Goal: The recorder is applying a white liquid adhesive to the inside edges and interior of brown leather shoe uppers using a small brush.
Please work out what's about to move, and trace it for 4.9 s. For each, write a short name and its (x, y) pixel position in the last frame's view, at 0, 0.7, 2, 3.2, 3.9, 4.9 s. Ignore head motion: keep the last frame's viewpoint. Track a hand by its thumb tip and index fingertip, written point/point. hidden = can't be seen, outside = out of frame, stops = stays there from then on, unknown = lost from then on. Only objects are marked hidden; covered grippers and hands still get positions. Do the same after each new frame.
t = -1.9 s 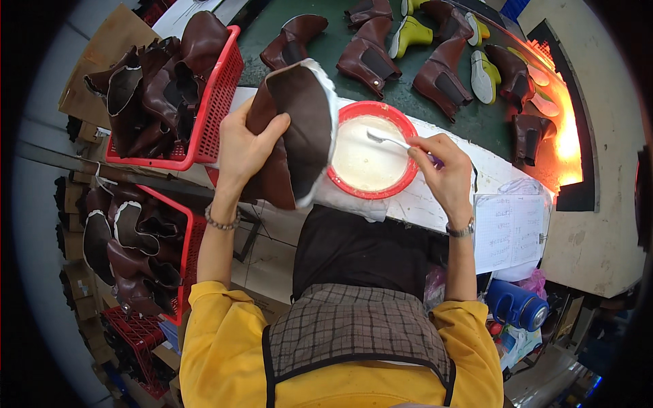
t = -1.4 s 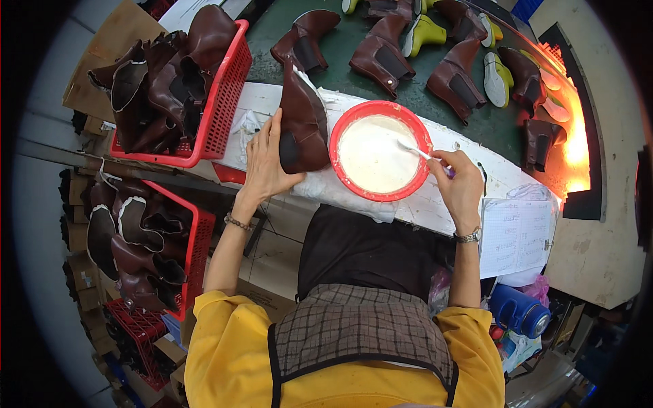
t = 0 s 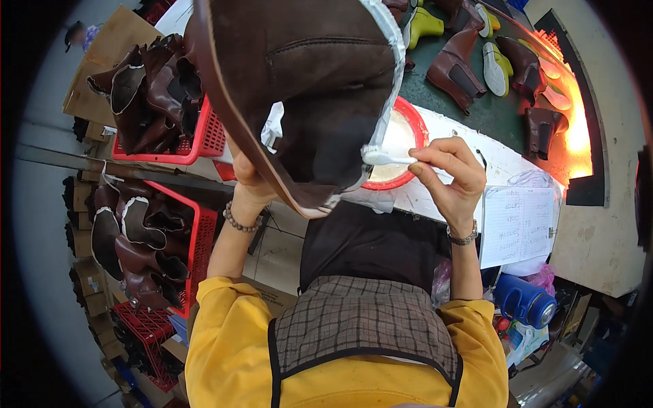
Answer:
white and purple toothbrush: (404, 159) (413, 143) (357, 113) (455, 124) (459, 120) (410, 151)
brown leather boot upper: (301, 97) (291, 124) (359, 208) outside (327, 6) (327, 6)
brown leather boot upper: (192, 46) (192, 46) (192, 46) (192, 46) (190, 37) (277, 124)
left hand: (302, 172)/(253, 131) (255, 198)/(225, 113) (297, 195)/(324, 143) outside (180, 62)/(169, 51) (295, 125)/(265, 88)
right hand: (411, 167)/(417, 151) (422, 139)/(424, 134) (379, 113)/(375, 100) (452, 132)/(449, 132) (454, 128)/(450, 127) (421, 156)/(424, 151)

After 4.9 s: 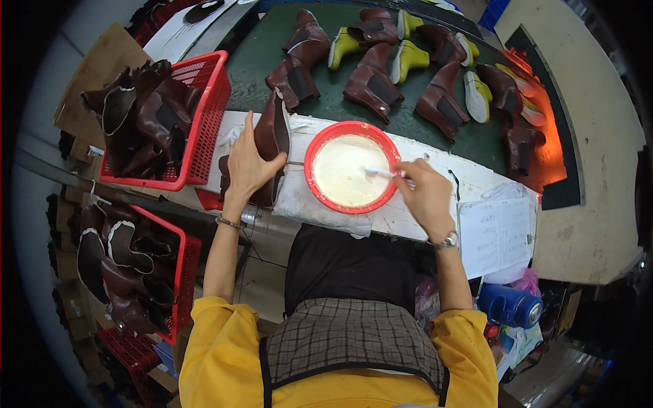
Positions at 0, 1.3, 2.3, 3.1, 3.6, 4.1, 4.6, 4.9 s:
white and purple toothbrush: (390, 175) (398, 164) (383, 155) (365, 190) (390, 153) (367, 145) (341, 146) (403, 156)
brown leather boot upper: (265, 151) (274, 162) (292, 137) (299, 111) (270, 178) (302, 206) (343, 231) (292, 197)
left hand: (281, 153)/(254, 116) (261, 131)/(261, 119) (276, 193)/(254, 141) (290, 149)/(272, 130) (225, 238)/(241, 184) (215, 245)/(246, 194) (262, 249)/(311, 214) (257, 236)/(285, 178)
right hand: (399, 180)/(402, 175) (406, 170)/(406, 163) (392, 160)/(394, 152) (376, 194)/(377, 183) (394, 159)/(395, 154) (379, 150)/(380, 141) (357, 148)/(356, 136) (404, 160)/(407, 150)

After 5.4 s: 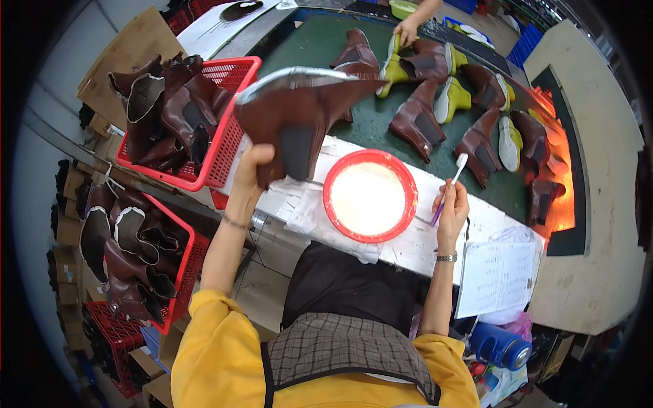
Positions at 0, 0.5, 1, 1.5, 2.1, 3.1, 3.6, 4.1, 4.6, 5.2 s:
white and purple toothbrush: (451, 187) (447, 186) (448, 188) (447, 191) (451, 179) (438, 173) (412, 206) (418, 205) (400, 213) (422, 200)
brown leather boot upper: (357, 55) (357, 55) (357, 55) (370, 53) (379, 52) stops
brown leather boot upper: (296, 117) (287, 51) (279, 58) (293, 70) stops
brown leather boot upper: (96, 240) (96, 240) (96, 240) (96, 240) (96, 240) (60, 223) (333, 328) (320, 250) (298, 195) (294, 164)
left hand: (270, 151)/(284, 122) (278, 63)/(282, 64) (312, 55)/(303, 36) (364, 53)/(356, 40) (141, 174)/(118, 162) (55, 269)/(52, 263) (320, 317)/(353, 296) (296, 216)/(304, 193) (260, 177)/(255, 151) (285, 217)/(277, 152)
right hand: (451, 187)/(444, 183) (444, 191)/(440, 189) (442, 193)/(441, 190) (443, 197)/(442, 194) (448, 183)/(444, 182) (447, 183)/(445, 174) (421, 208)/(423, 205) (427, 206)/(430, 196) (405, 217)/(411, 207) (425, 208)/(429, 205)

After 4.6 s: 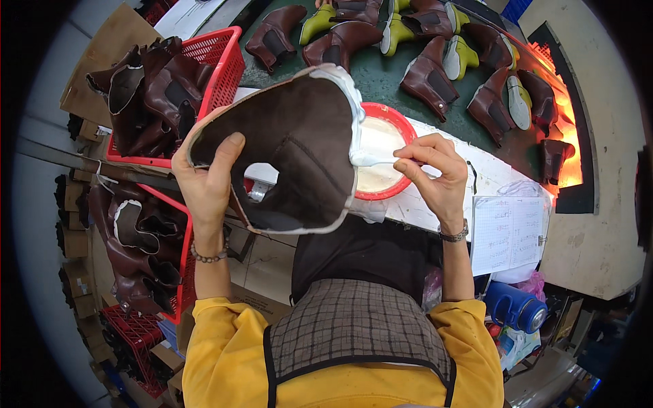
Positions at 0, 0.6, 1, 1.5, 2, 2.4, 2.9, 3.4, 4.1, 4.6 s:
white and purple toothbrush: (392, 160) (417, 149) (416, 147) (406, 140) (381, 179) (422, 132) (407, 139) (411, 149) (397, 130) (349, 129)
brown leather boot upper: (281, 151) (279, 126) (270, 118) (302, 112) (332, 92) (319, 141) (279, 170) hidden hidden (347, 220)
left hand: (236, 136)/(229, 111) (277, 182)/(259, 115) (264, 173)/(235, 114) (302, 201)/(227, 140) (306, 148)/(292, 112) (279, 213)/(245, 153) (225, 213)/(230, 161) unknown
right hand: (398, 163)/(403, 153) (421, 157)/(425, 153) (421, 154)/(423, 152) (408, 146)/(414, 134) (392, 184)/(395, 173) (429, 141)/(430, 136) (413, 143)/(417, 139) (416, 153)/(416, 142) (407, 136)/(407, 127) (364, 134)/(361, 120)

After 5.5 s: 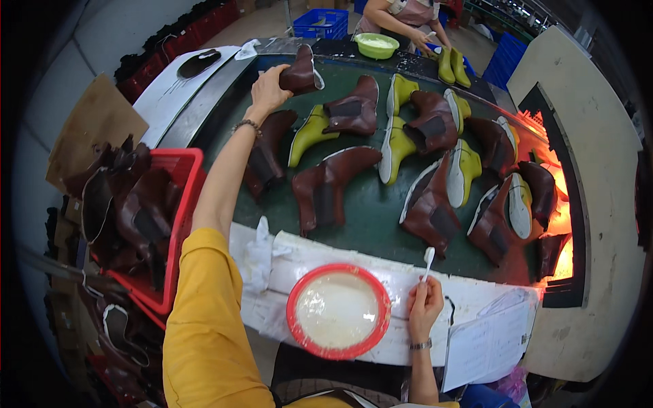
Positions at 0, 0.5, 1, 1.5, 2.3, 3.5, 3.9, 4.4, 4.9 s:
white and purple toothbrush: (426, 272) (429, 266) (421, 281) (262, 348) (335, 350) (330, 348) (344, 350) (340, 342) (378, 348)
brown leather boot upper: (300, 71) (304, 86) (310, 108) stops
crumpled white rag: (258, 257) (258, 257) (236, 259) (231, 324) (253, 263) (248, 295) stops
left hand: (290, 95)/(287, 67) (241, 151)/(236, 140) (241, 270)/(243, 259) (234, 310)/(234, 323) (255, 265)/(237, 249) (308, 334)/(307, 332) (305, 339)/(308, 342) (318, 333)/(314, 335) (300, 333)/(301, 334)
right hand: (423, 283)/(420, 279) (428, 273)/(423, 272) (419, 295)/(410, 285) (264, 352)/(269, 352) (338, 352)/(322, 359) (328, 359)/(321, 359) (343, 355)/(328, 360) (336, 353)/(338, 348) (390, 340)/(365, 351)

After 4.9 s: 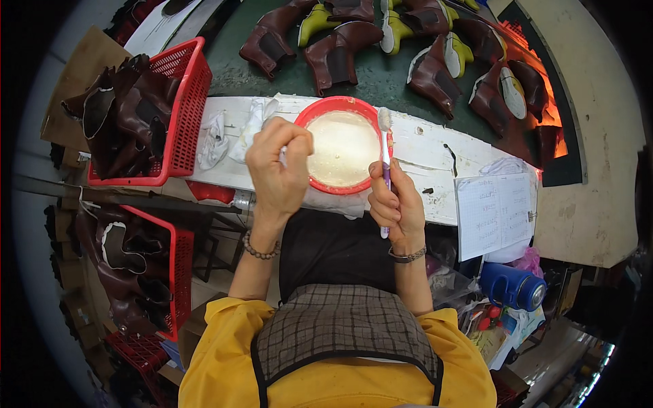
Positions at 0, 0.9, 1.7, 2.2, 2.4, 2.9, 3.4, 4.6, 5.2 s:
white and purple toothbrush: (386, 169) (375, 164) (372, 175) (353, 168) (345, 152) (321, 160) (361, 131) (334, 139) (419, 133)
left hand: (303, 136)/(304, 142) (362, 138)/(357, 136) (256, 124)/(263, 131) (339, 146)/(336, 134) (333, 141)/(331, 132) (305, 145)/(307, 141) (182, 144)/(191, 146) (309, 117)/(306, 111) (173, 115)/(183, 121)
right hand: (397, 161)/(373, 173) (379, 167)/(357, 185) (381, 169)/(372, 190) (363, 165)/(343, 183) (345, 165)/(332, 178) (322, 174)/(324, 167) (363, 140)/(346, 152) (336, 152)/(340, 149) (419, 145)/(406, 142)

